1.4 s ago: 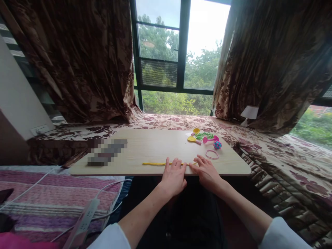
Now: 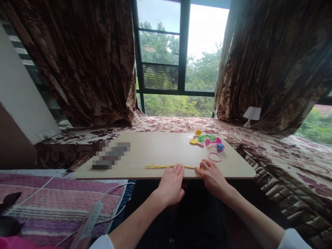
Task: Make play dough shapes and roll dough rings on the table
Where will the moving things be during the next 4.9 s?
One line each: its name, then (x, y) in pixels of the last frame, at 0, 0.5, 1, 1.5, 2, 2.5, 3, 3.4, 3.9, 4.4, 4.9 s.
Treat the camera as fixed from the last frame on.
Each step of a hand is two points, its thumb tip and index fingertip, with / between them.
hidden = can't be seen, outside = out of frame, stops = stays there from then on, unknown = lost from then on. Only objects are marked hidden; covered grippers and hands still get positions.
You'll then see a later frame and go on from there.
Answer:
long yellow play dough rope: (171, 167) (172, 164) (173, 166) (174, 168) (173, 161) (172, 206) (166, 208) (169, 195) (173, 166) (170, 168) (173, 169)
left hand: (182, 188)/(185, 167) (165, 170)/(163, 158) (161, 171)/(160, 160) (148, 168)/(149, 170) (148, 161)/(148, 157) (161, 173)/(163, 165) (170, 176)/(172, 172) (165, 167)/(167, 162) (149, 166)/(152, 160) (172, 181)/(170, 166) (173, 186)/(169, 168)
right hand: (203, 173)/(195, 168) (196, 166)/(190, 158) (191, 171)/(187, 162) (203, 166)/(203, 167) (199, 160)/(196, 158) (190, 169)/(185, 162) (181, 174)/(176, 170) (181, 168)/(178, 163) (199, 162)/(194, 160) (177, 182)/(177, 167) (178, 195)/(179, 170)

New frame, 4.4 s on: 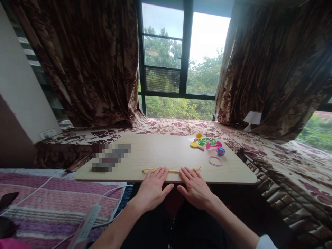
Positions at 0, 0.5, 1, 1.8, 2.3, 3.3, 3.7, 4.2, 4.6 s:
long yellow play dough rope: (172, 171) (175, 172) (178, 167) (170, 169) (171, 163) (180, 174) (183, 165) (183, 171) (184, 168)
left hand: (173, 185)/(172, 169) (175, 190)/(171, 171) (183, 181)/(177, 163) (169, 168)/(169, 170) (170, 164)/(171, 167) (178, 175)/(178, 172) (178, 167)/(180, 167) (188, 180)/(187, 167) (186, 190)/(185, 168)
right hand: (178, 186)/(179, 170) (179, 199)/(181, 174) (189, 188)/(191, 166) (173, 167)/(173, 169) (172, 164)/(172, 167) (195, 157)/(194, 155) (193, 165)/(191, 164) (191, 177)/(186, 166) (189, 190)/(186, 169)

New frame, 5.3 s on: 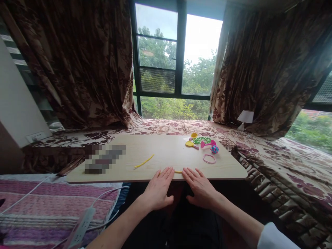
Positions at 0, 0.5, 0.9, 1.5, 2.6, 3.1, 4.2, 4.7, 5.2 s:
long yellow play dough rope: (178, 172) (178, 171) (171, 169) (171, 174) (172, 171) (177, 166) (179, 168) stops
left hand: (172, 196)/(176, 170) (168, 195)/(175, 170) (165, 192)/(169, 167) (160, 197)/(166, 171) (158, 194)/(166, 171) (176, 189)/(178, 165) (178, 193)/(178, 168) (177, 194)/(179, 170) (178, 182)/(180, 171)
right hand: (189, 197)/(182, 171) (192, 193)/(183, 169) (183, 189)/(175, 166) (188, 194)/(177, 170) (195, 189)/(180, 170) (204, 184)/(194, 159) (194, 197)/(188, 167) (193, 195)/(188, 167) (194, 187)/(186, 168)

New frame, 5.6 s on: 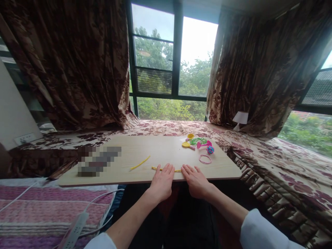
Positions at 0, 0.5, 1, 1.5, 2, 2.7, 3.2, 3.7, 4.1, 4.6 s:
long yellow play dough rope: (176, 171) (175, 173) (175, 170) (174, 169) (173, 170) (172, 172) stops
left hand: (169, 184)/(175, 169) (169, 185)/(175, 170) (169, 182)/(175, 167) (164, 181)/(170, 166) (167, 183)/(174, 169) (163, 183)/(170, 171) (163, 180)/(169, 169) (162, 181)/(169, 170) (162, 181)/(169, 169) (170, 179)/(176, 167)
right hand: (192, 188)/(182, 169) (194, 188)/(184, 170) (197, 176)/(187, 161) (195, 178)/(184, 165) (180, 176)/(174, 169) (181, 178)/(174, 171) (188, 171)/(179, 166) (181, 172)/(178, 169) (185, 172)/(178, 169) (190, 170)/(183, 170)

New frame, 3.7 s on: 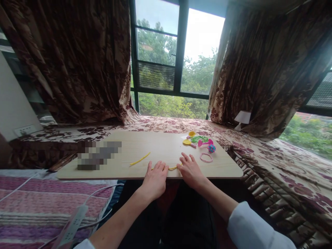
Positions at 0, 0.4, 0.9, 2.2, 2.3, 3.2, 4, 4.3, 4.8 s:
left hand: (163, 179)/(170, 167) (163, 178)/(170, 167) (170, 177)/(177, 165) (164, 163)/(165, 167) (163, 163)/(165, 165) (180, 172)/(185, 166) (180, 170)/(184, 164) (173, 172)/(182, 165) (180, 173)/(186, 166)
right hand: (182, 170)/(179, 167) (187, 171)/(179, 167) (191, 169)/(184, 168) (195, 163)/(194, 165) (194, 163)/(194, 166) (194, 170)/(189, 166) (194, 168)/(189, 165) (200, 176)/(190, 170) (197, 172)/(190, 169)

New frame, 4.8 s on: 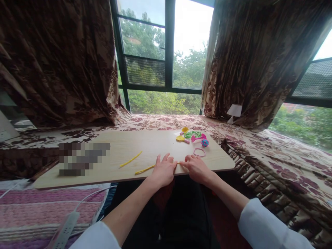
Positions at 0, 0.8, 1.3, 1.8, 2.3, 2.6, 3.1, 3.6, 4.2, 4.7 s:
left hand: (171, 171)/(177, 164) (171, 175)/(178, 166) (171, 176)/(177, 165) (170, 174)/(177, 164) (171, 176)/(178, 164) (171, 175)/(177, 164) (171, 176)/(177, 165) (167, 169)/(174, 157) (166, 166)/(173, 164) (161, 166)/(167, 165)
right hand: (189, 168)/(182, 166) (188, 171)/(182, 167) (188, 168)/(182, 166) (186, 167)/(181, 166) (188, 170)/(182, 165) (190, 169)/(184, 164) (188, 167)/(185, 167) (188, 167)/(184, 163) (184, 166)/(179, 164) (176, 167)/(173, 166)

